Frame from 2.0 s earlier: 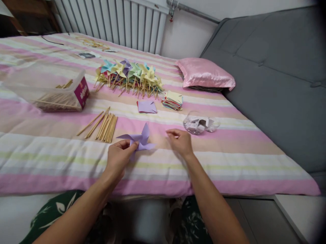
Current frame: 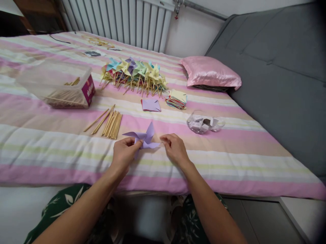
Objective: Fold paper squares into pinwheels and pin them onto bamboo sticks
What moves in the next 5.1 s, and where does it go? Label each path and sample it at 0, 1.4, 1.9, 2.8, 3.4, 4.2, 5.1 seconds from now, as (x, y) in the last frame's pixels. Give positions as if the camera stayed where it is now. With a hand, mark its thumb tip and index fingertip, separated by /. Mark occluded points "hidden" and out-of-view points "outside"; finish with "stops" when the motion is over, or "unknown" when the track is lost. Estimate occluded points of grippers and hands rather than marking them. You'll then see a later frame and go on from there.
purple paper pinwheel: (144, 140) (149, 141) (148, 143) (151, 142) stops
left hand: (144, 141)/(142, 145) (150, 143)/(145, 151) (150, 145)/(146, 153) (152, 146)/(149, 153) (152, 147)/(150, 152) (152, 146)/(151, 151) (152, 146)/(148, 157)
right hand: (166, 142)/(160, 139) (151, 150)/(150, 149) (151, 149)/(151, 146) (153, 148)/(153, 148) (155, 147)/(155, 150) (154, 147)/(154, 144) (154, 145)/(153, 145)

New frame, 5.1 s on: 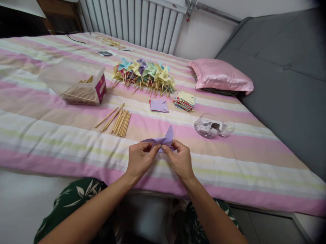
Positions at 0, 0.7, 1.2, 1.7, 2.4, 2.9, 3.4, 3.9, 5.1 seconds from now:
purple paper pinwheel: (162, 142) (163, 141) (163, 141) (164, 140) (163, 146) (169, 144) (164, 145) (165, 145) (174, 141)
left hand: (160, 146)/(157, 157) (161, 146)/(160, 147) (160, 146)/(162, 144) (161, 146)/(162, 149) (164, 148)/(163, 149) (165, 150)/(165, 143) (157, 144)/(161, 141) (157, 145)/(160, 139) (139, 132)/(139, 132)
right hand: (163, 145)/(162, 145) (163, 145)/(162, 144) (164, 145)/(162, 143) (165, 144)/(163, 144) (168, 147)/(165, 145) (168, 144)/(169, 144) (164, 147)/(163, 145) (166, 145)/(166, 144) (172, 142)/(173, 142)

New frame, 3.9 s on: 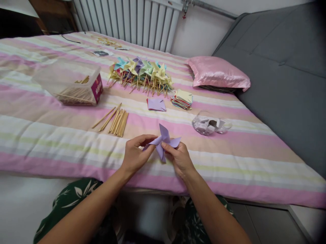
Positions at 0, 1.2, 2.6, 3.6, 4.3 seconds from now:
purple paper pinwheel: (162, 143) (171, 140) (168, 141) (181, 134) (183, 136)
bamboo stick: hidden hidden hidden (150, 139) (154, 162)
left hand: (154, 143)/(157, 138) (136, 131)/(136, 131) (118, 133)/(115, 136) (149, 140)/(148, 142) (150, 161)/(149, 164)
right hand: (163, 144)/(163, 142) (168, 140)/(170, 140) (167, 142)/(169, 142) (181, 135)/(182, 135) (183, 136)/(183, 136)

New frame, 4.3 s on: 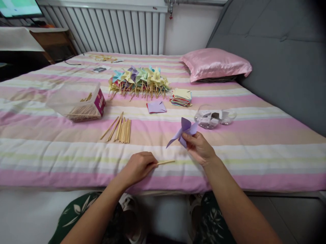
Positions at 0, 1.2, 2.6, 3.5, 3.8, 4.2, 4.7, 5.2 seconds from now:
purple paper pinwheel: (183, 134) (158, 160) stops
bamboo stick: (160, 163) (150, 155) (150, 156) (149, 157) (150, 159) (153, 151) (152, 154) (151, 155)
left hand: (156, 162)/(156, 166) (145, 157)/(143, 158) (145, 158)/(144, 160) (144, 159)/(143, 162) (146, 160)/(145, 164) (146, 156)/(144, 159) stops
right hand: (182, 134)/(184, 134) (163, 155)/(157, 157) (163, 157)/(156, 160) (164, 157)/(158, 159) (165, 156)/(160, 158) (166, 154)/(161, 156) stops

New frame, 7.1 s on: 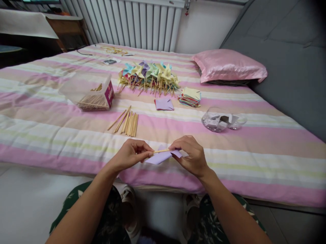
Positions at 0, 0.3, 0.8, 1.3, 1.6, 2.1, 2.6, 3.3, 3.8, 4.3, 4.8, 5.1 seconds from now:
purple paper pinwheel: (164, 155) (165, 156) (164, 156) (169, 151) (175, 141) (174, 125) (176, 122) (183, 132) (183, 133) (177, 126) (177, 126) (172, 122)
bamboo stick: (157, 152) (157, 153) (156, 154) (159, 151) (161, 150) (166, 142) (169, 140) (173, 149) (174, 150) (170, 145) (169, 147) (167, 144)
left hand: (154, 154)/(153, 155) (153, 155)/(154, 156) (154, 155)/(154, 157) (156, 154)/(157, 154) (158, 154)/(162, 155) (167, 148)/(167, 150) (171, 147)/(171, 147) (175, 155)/(172, 156) (175, 156)/(172, 158) (172, 151)/(170, 152) (172, 151)/(171, 152) (171, 148)/(170, 149)
right hand: (171, 152)/(170, 150) (170, 153)/(170, 153) (172, 152)/(171, 154) (172, 150)/(172, 150) (176, 142)/(177, 141) (186, 133)/(183, 131) (185, 134)/(185, 134) (185, 133)/(184, 133) (185, 134)/(184, 134) (187, 133)/(185, 138) (190, 131)/(188, 133) (190, 130)/(188, 132)

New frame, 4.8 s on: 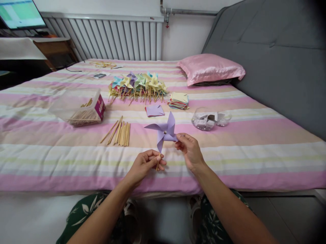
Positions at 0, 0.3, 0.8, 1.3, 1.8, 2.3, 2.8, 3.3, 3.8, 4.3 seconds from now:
purple paper pinwheel: (165, 132) (160, 129) (158, 128) (164, 128) (160, 128) (161, 130) (165, 132) (169, 135) (172, 137) (175, 135)
bamboo stick: (160, 153) (157, 150) (157, 149) (160, 149) (159, 149) (159, 150) (163, 152) (164, 155) (167, 155) (168, 154)
small metal pin: (165, 132) (160, 129) (158, 128) (159, 128) (160, 128) (161, 130) (165, 132) (169, 135) hidden hidden
left hand: (163, 157)/(162, 158) (161, 154)/(161, 154) (160, 152)/(159, 152) (164, 156)/(163, 157) (161, 154)/(162, 155) (163, 155)/(162, 156) (165, 157)/(166, 158) (167, 159)/(167, 161) (168, 161)/(169, 163) (168, 161)/(169, 162)
right hand: (177, 135)/(176, 137) (177, 135)/(176, 136) (163, 147)/(166, 145) (164, 149)/(165, 151) (171, 145)/(168, 144) (169, 140)/(167, 144) (171, 138)/(167, 143) (171, 138)/(169, 138) (172, 138)/(174, 140) (175, 135)/(176, 138)

